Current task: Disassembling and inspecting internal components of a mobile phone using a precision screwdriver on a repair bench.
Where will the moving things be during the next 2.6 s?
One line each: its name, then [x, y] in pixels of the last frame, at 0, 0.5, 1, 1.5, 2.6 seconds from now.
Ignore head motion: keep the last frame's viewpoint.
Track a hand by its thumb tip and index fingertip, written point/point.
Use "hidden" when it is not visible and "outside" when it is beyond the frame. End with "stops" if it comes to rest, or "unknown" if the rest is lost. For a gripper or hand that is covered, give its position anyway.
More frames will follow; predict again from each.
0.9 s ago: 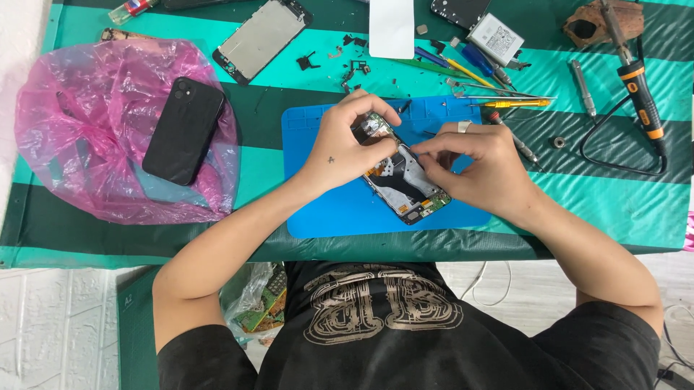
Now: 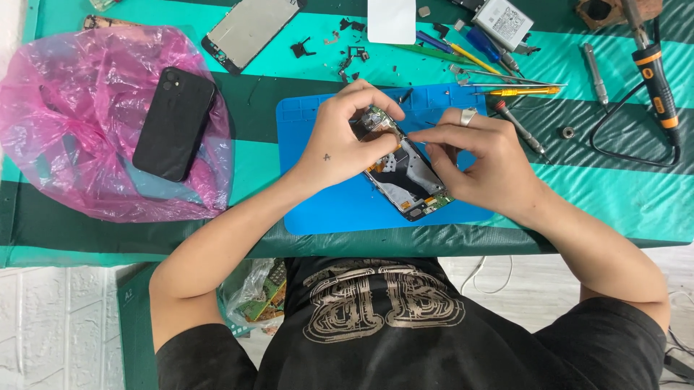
opened phone with exposed internals: [400, 167] [399, 167] [399, 167] [398, 167] [390, 156]
left hand: [387, 134]/[401, 117] [390, 136]/[401, 118] [391, 135]/[397, 123] [388, 135]/[396, 126] [386, 121]/[384, 110]
right hand: [429, 140]/[410, 141] [432, 146]/[416, 148] [430, 151]/[414, 153] [430, 157]/[416, 161] [433, 165]/[417, 159]

